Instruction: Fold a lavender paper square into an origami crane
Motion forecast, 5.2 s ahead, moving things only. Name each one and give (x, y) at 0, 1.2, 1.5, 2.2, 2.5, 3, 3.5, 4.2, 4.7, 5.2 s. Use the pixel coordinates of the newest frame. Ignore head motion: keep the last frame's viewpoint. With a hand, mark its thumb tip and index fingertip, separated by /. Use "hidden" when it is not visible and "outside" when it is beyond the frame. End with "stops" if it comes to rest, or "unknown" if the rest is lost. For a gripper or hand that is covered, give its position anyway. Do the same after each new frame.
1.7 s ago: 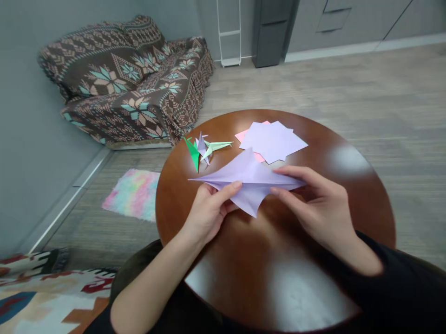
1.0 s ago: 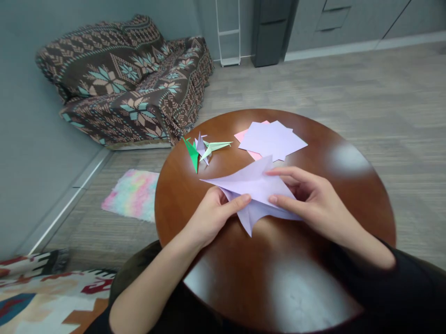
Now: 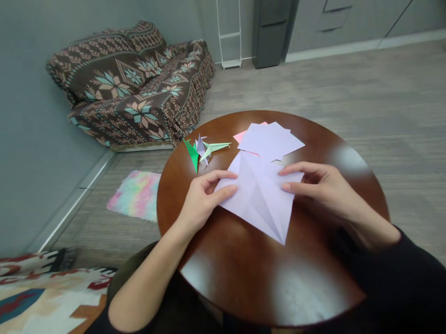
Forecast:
creased lavender origami paper: (260, 195) (261, 221) (262, 229) (274, 243) (269, 236) (232, 201) (252, 214) (253, 212) (254, 212) (255, 215)
left hand: (238, 189)/(237, 180) (257, 198)/(249, 197) (251, 189)/(253, 191) (255, 188)/(253, 190) (251, 186)/(247, 195) (215, 159)/(211, 169) (229, 169)/(223, 177) (251, 184)/(238, 184) (257, 192)/(249, 191) (261, 194)/(251, 195)
right hand: (279, 187)/(278, 177) (265, 203)/(264, 212) (268, 205)/(266, 215) (262, 201)/(262, 206) (268, 203)/(267, 208) (266, 199)/(269, 206) (267, 197)/(267, 202) (264, 199)/(266, 207) (267, 196)/(267, 203) (267, 198)/(268, 205)

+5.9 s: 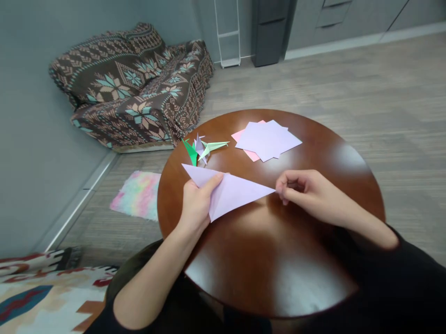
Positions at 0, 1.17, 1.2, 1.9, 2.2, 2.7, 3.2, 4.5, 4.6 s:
creased lavender origami paper: (227, 191) (244, 188) (244, 188) (242, 193) (246, 196) (259, 198) (268, 204) (255, 213) (255, 218)
left hand: (225, 175)/(220, 178) (219, 171)/(232, 171) (218, 170)/(232, 171) (238, 179)/(238, 174) (240, 181)/(248, 179) (232, 175)/(235, 171) (249, 188)/(240, 187) (251, 187)/(243, 187) (251, 191)/(244, 187)
right hand: (283, 192)/(282, 197) (253, 197)/(250, 197) (254, 196)/(251, 197) (260, 195)/(258, 201) (261, 198)/(260, 208) (272, 197)/(276, 208) (271, 197)/(277, 207) (261, 213)/(263, 194) (256, 220)/(259, 208)

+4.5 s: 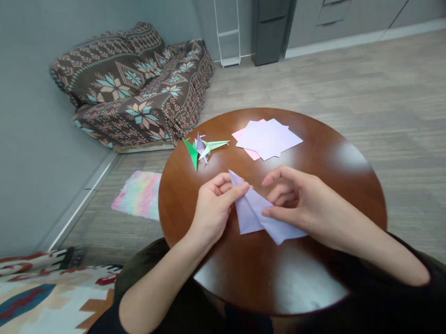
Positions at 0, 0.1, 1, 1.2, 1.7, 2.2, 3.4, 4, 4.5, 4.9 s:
creased lavender origami paper: (256, 212) (256, 216) (263, 223) (263, 225) (245, 253) (254, 256) (260, 216) (261, 222) (260, 227) (262, 225)
left hand: (252, 186)/(244, 186) (253, 189)/(245, 185) (257, 195)/(253, 200) (257, 194)/(252, 201) (261, 201)/(260, 209) (270, 208)/(264, 217) (255, 194)/(251, 198) (254, 190)/(252, 197) (237, 178)/(232, 184) (251, 189)/(246, 197)
right hand: (262, 212)/(264, 192) (257, 218)/(260, 206) (255, 203)/(264, 217) (255, 204)/(264, 216) (257, 194)/(266, 210) (259, 194)/(261, 201) (258, 205)/(258, 214) (259, 208)/(261, 217) (260, 213)/(261, 223) (259, 210)/(263, 219)

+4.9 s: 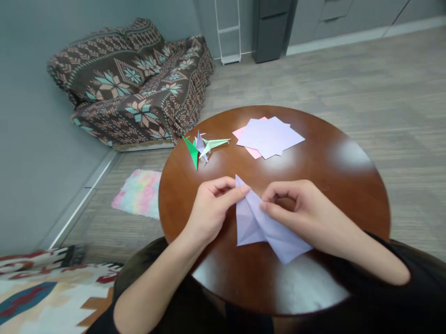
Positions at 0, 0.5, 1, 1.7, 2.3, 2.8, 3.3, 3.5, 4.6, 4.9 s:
left hand: (252, 189)/(247, 196) (251, 188)/(247, 195) (251, 188)/(250, 193) (251, 186)/(246, 194) (244, 181)/(241, 185) (250, 184)/(247, 190) (249, 185)/(246, 191) (243, 181)/(240, 184) (243, 180)/(239, 187) (260, 200)/(259, 199)
right hand: (261, 210)/(265, 219) (255, 203)/(258, 213) (257, 204)/(260, 214) (257, 203)/(258, 213) (258, 206)/(261, 218) (264, 206)/(262, 215) (262, 206)/(262, 215) (262, 210)/(262, 218) (257, 207)/(261, 217) (259, 203)/(261, 209)

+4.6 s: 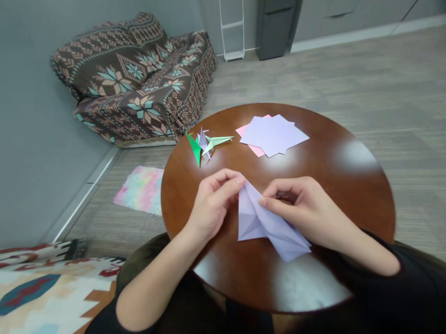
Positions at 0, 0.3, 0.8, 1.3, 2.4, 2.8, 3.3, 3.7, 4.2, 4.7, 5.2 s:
creased lavender origami paper: (266, 222) (268, 217) (263, 214) (262, 217) (262, 216) (263, 208) (263, 209) (260, 250) (258, 259) (255, 259) (254, 255)
left hand: (247, 176)/(243, 184) (264, 198)/(263, 197) (258, 193)/(257, 195) (261, 197)/(257, 200) (267, 208)/(268, 200) (267, 205)/(269, 192) (267, 208)/(268, 200) (261, 240)/(258, 240) (257, 245)/(253, 239) (257, 241)/(246, 235) (260, 243)/(245, 238)
right hand: (260, 204)/(265, 215) (263, 201)/(265, 206) (265, 201)/(267, 210) (265, 205)/(267, 212) (271, 199)/(268, 206) (269, 194)/(270, 201) (268, 194)/(270, 203) (277, 210)/(268, 177) (280, 232)/(259, 217) (273, 229)/(258, 215) (280, 229)/(265, 216)

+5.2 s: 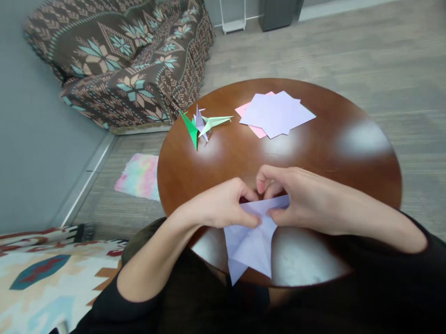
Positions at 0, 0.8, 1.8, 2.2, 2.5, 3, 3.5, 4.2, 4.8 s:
creased lavender origami paper: (252, 237) (264, 184) (267, 211) (277, 214) (281, 225) (277, 209) (277, 208) (276, 215) (279, 219)
left hand: (259, 225)/(243, 220) (266, 179)/(265, 172) (260, 171)/(244, 180) (265, 172)/(246, 180) (268, 176)/(252, 185) (257, 165)/(245, 176) (262, 167)/(244, 177) (267, 171)/(252, 180) (267, 172)/(254, 178)
right hand: (279, 211)/(265, 198) (263, 182)/(268, 185) (258, 188)/(266, 196) (257, 185)/(263, 192) (257, 189)/(263, 194) (258, 192)/(264, 195) (257, 191)/(269, 196) (259, 183)/(262, 185) (258, 188)/(262, 188)

